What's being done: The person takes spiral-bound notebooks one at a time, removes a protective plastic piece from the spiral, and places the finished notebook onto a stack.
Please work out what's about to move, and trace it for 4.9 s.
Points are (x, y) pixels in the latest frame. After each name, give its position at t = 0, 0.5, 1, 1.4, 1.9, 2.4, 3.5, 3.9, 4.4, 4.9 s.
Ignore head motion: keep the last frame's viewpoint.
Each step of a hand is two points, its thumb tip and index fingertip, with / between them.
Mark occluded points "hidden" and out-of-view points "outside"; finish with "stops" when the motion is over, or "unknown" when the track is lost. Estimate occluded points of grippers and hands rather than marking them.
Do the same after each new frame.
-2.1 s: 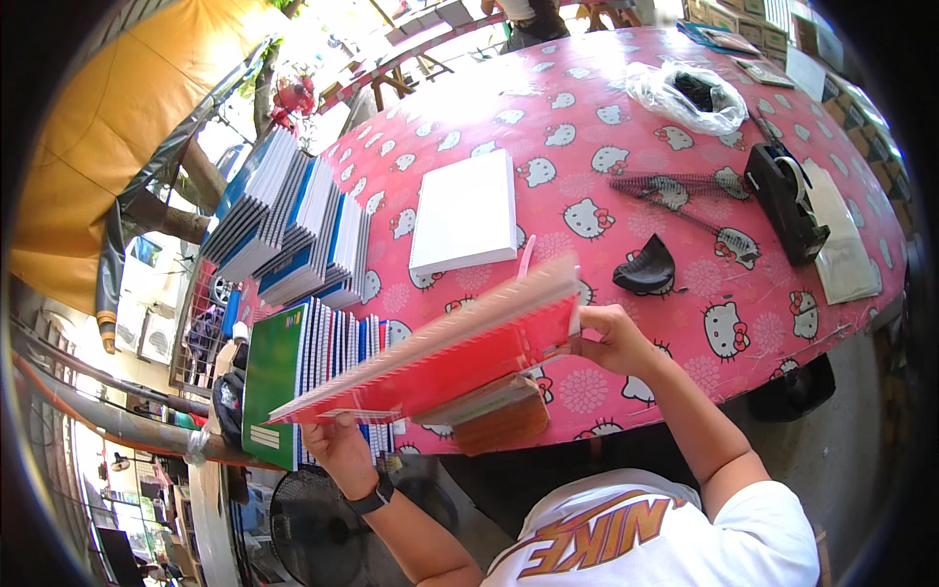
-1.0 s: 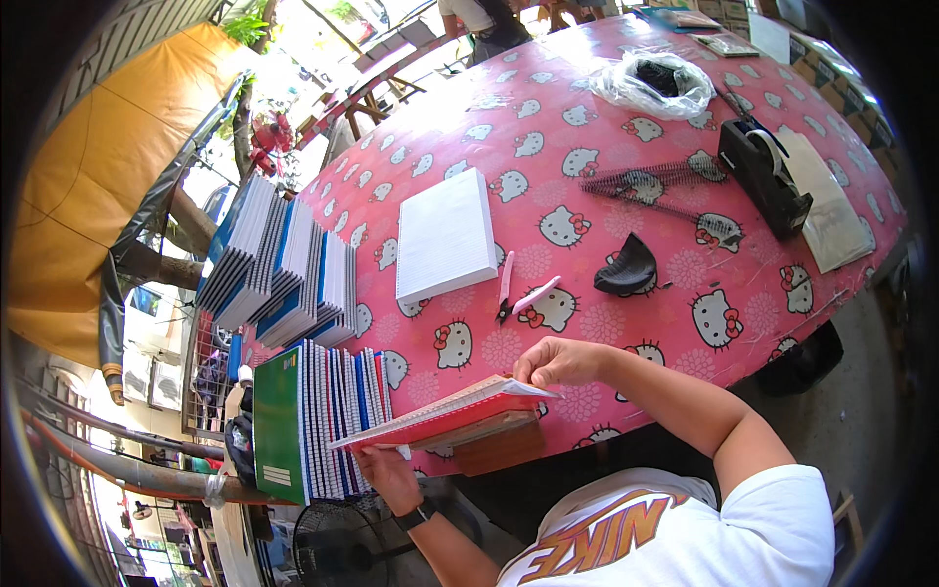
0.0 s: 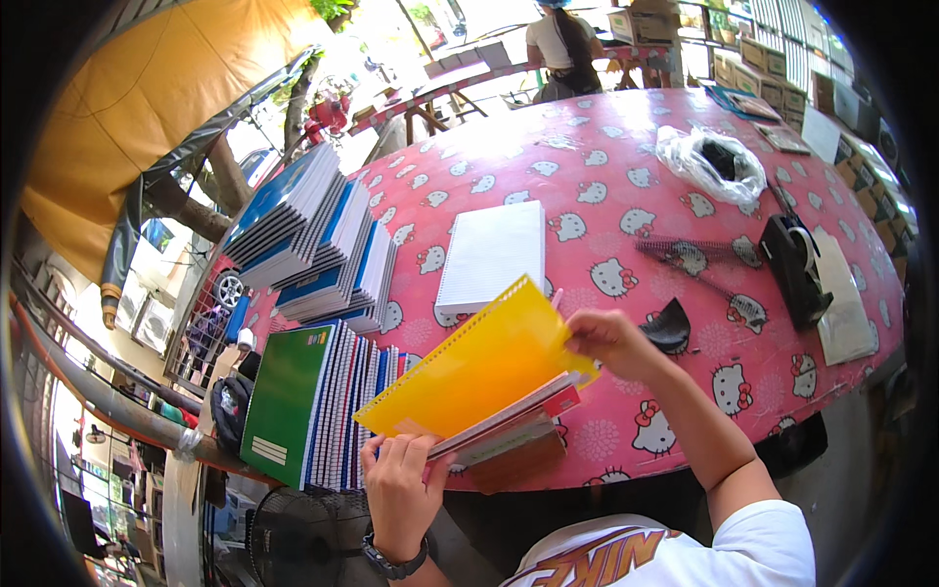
red notebook: (506, 421) (492, 419) (492, 407) (460, 419) (451, 423) (455, 424) (471, 414) (459, 412) (461, 403) (435, 417)
yellow notebook: (472, 367) (493, 286) stops
black curved rubber piece: (668, 329) (668, 329) (668, 329) (668, 329) (668, 329) (668, 329) (668, 329) (638, 318) (631, 336) (631, 381)
black spiral coil: (704, 282) (704, 282) (704, 282) (657, 287) (672, 280) (708, 277) (628, 419) (627, 417) (623, 417) (507, 442)
left hand: (450, 456)/(440, 441) (445, 450)/(444, 431) (436, 424)/(448, 410) (595, 386)/(545, 351) (568, 371)/(550, 366) (565, 402)/(555, 390) (573, 429)/(573, 419) (578, 425)/(566, 415) (586, 411)/(575, 402) (549, 417)/(525, 405)
right hand: (564, 349)/(561, 343) (521, 224)/(521, 207) (632, 262)/(641, 255) (661, 282)/(670, 273) (666, 285)/(672, 274) (680, 278)/(661, 244) (610, 428)/(577, 370) (622, 336)/(663, 298) (633, 347)/(616, 325) (681, 362)/(594, 379)

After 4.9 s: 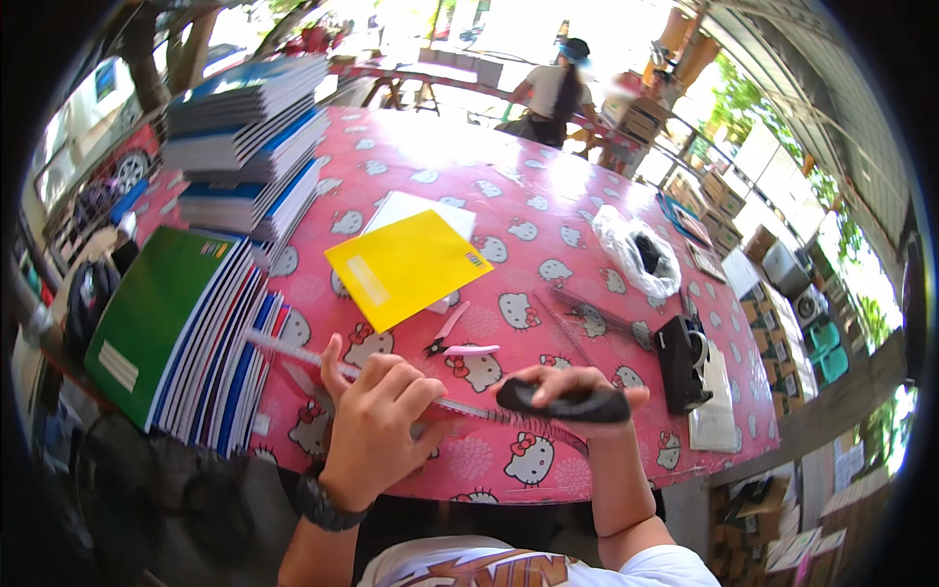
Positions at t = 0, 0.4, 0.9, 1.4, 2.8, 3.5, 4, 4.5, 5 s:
red notebook: (330, 384) (317, 385) (333, 394) (332, 399) (351, 390) (353, 393) (429, 414) (511, 463) (458, 488)
black curved rubber piece: (563, 402) (515, 365) (488, 351) (474, 365) (373, 324) (330, 312) hidden hidden hidden
black spiral coil: (531, 426) (503, 410) (471, 411) (468, 415) (405, 397) (370, 370) (463, 396) (601, 458) (530, 454)
left hand: (456, 419)/(437, 399) (455, 413)/(435, 395) (413, 393)/(391, 372) (417, 396)/(384, 342) (310, 339)/(291, 303) (295, 336)/(280, 303) (369, 348)/(354, 302) (500, 428)/(494, 415) (505, 429)/(489, 425)
right hand: (617, 396)/(514, 393) (515, 379)/(499, 350) (531, 349)/(481, 342) (498, 344)/(443, 340) (368, 312)/(351, 315) (331, 302)/(335, 313) (498, 356)/(493, 316) (502, 446)/(529, 417) (498, 446)/(523, 409)

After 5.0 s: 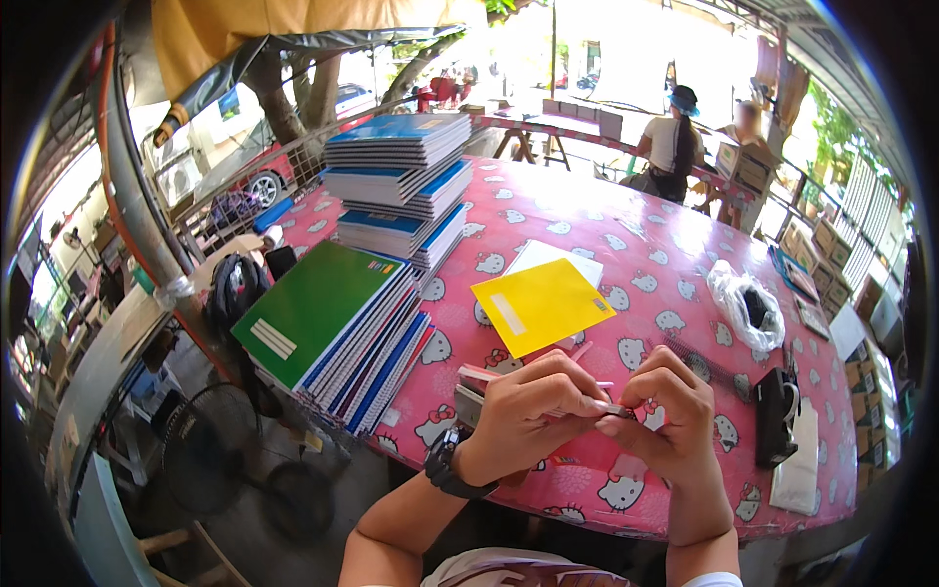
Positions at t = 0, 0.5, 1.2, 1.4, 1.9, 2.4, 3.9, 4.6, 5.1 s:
red notebook: (565, 433) (572, 292) (317, 310) (315, 304) (325, 299) stops
yellow notebook: (543, 305) (543, 305) (543, 305) (543, 305) (538, 285) (536, 285) (514, 324) (542, 401) (485, 400)
black spiral coil: (616, 412) (444, 369) (353, 340) (353, 331) (359, 318) stops
left hand: (604, 419)/(593, 410) (431, 317)/(373, 281) (253, 319)/(249, 311) (227, 325)/(237, 314) (269, 436)/(257, 423) (444, 441)/(434, 426) (482, 376)/(477, 345) (466, 365)/(470, 338) (390, 325)/(400, 317)
right hand: (596, 429)/(618, 401) (752, 177)/(723, 170) (400, 250)/(399, 256) (396, 257)/(404, 252) (548, 333)/(545, 316) (541, 327)/(545, 315) (594, 381)/(623, 327) (562, 466)/(564, 447) (654, 388)/(660, 378)

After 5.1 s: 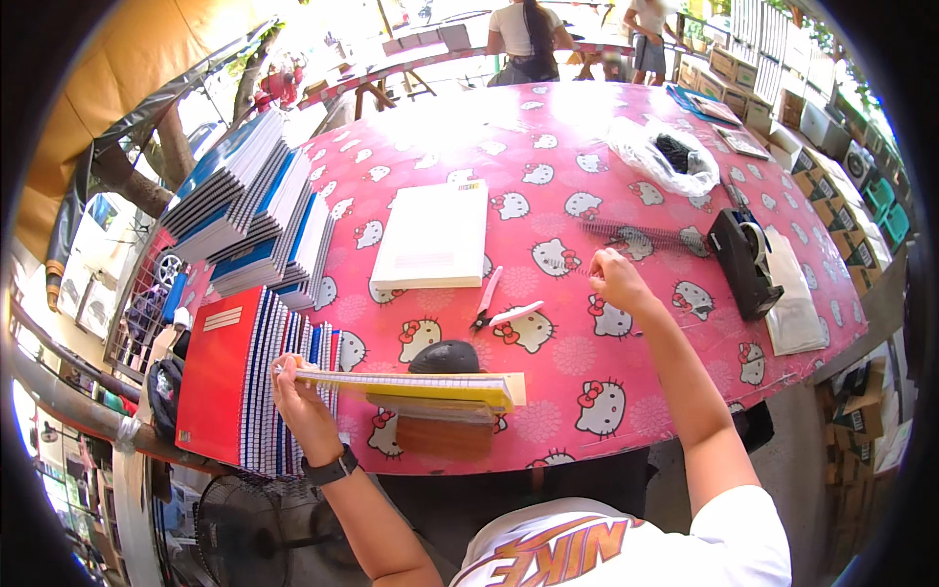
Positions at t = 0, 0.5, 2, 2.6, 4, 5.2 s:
yellow notebook: (411, 387) (394, 385) (387, 385) (396, 383) (402, 390) (433, 350)
black spiral coil: (609, 279) (568, 356) (564, 366) (610, 357) (608, 380) (588, 403)
left hand: (283, 366)/(291, 350) (508, 379)/(482, 349) (534, 390)/(486, 332) (522, 383)/(503, 357) (491, 398)/(489, 394) (514, 438)/(492, 411)
right hand: (592, 282)/(595, 269) (573, 376)/(546, 336) (543, 373)/(534, 352) (536, 382)/(517, 370) (538, 407)/(521, 390) (518, 341)/(502, 328)

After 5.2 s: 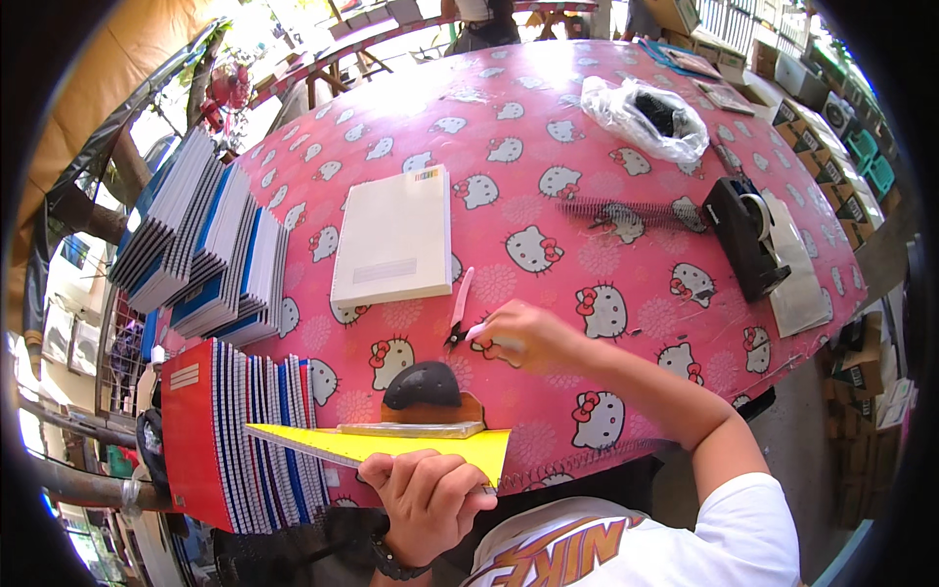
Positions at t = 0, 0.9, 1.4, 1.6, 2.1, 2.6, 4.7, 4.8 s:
yellow notebook: (389, 448) (357, 451) (355, 446) (357, 444) (354, 439) (360, 439) (388, 426) (395, 413)
black curved rubber piece: (423, 386) (563, 349) (559, 354) (557, 352) (552, 347) (515, 422) (323, 447) (346, 391)
black spiral coil: (587, 461) (589, 471) (590, 452) (583, 469) (579, 478) (586, 440) (467, 429) (463, 423)
left hand: (504, 493)/(477, 467) (509, 467)/(486, 449) (498, 461)/(479, 451) (495, 458)/(477, 450) (456, 443)/(459, 424) (492, 446)/(475, 429) (299, 434)/(237, 418) (309, 432)/(268, 393)
right hand: (501, 350)/(481, 339) (566, 356)/(580, 308) (582, 358)/(563, 333) (558, 368)/(566, 335) (549, 367)/(551, 332) (591, 359)/(497, 372) (340, 433)/(343, 397) (353, 404)/(364, 358)

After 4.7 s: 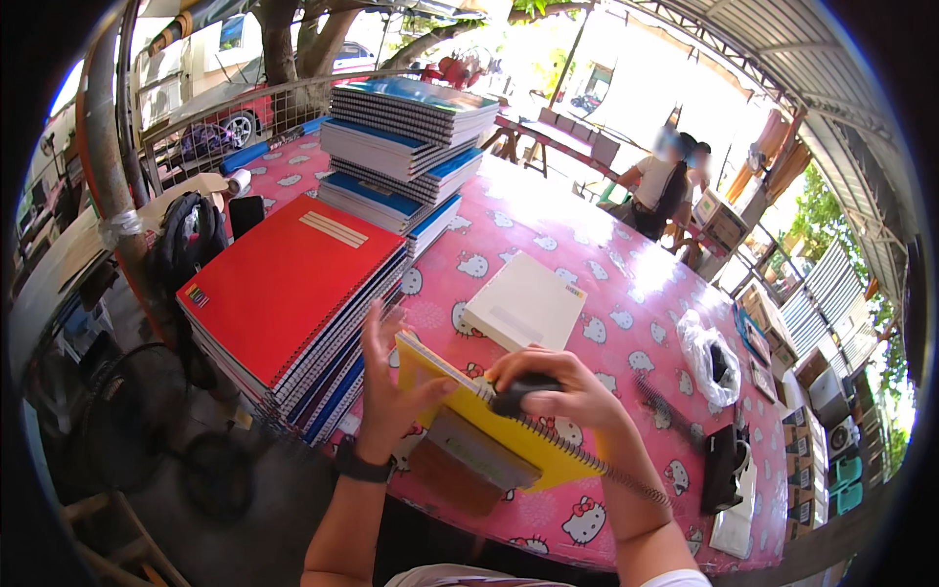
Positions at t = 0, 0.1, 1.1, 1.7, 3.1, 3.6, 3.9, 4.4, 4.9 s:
yellow notebook: (491, 421) (488, 417) (504, 422) (511, 436) (358, 167) (269, 281) (300, 277) stops
black curved rubber piece: (525, 393) (514, 374) (499, 339) (572, 385) (617, 437) stops
black spiral coil: (575, 452) (551, 452) (541, 424) (538, 427) (266, 49) (234, 233) (253, 231) stops
white notebook: (525, 301) (525, 301) (525, 301) (525, 301) (525, 301) (525, 301) (528, 302) (527, 298) (518, 320)
left hand: (455, 371)/(397, 311) (447, 376)/(420, 320) (425, 352)/(415, 321) (423, 365)/(427, 343) (190, 211)/(184, 202) (165, 293)/(156, 287) (368, 449)/(350, 421) (473, 457)/(445, 428) (461, 404)/(481, 378)
right hand: (533, 394)/(520, 377) (498, 387)/(511, 366) (535, 314)/(490, 333) (555, 389)/(578, 377) (716, 356)/(730, 328) (505, 343)/(513, 327) (513, 348)/(519, 337) (519, 335)/(514, 327) (541, 413)/(528, 379)

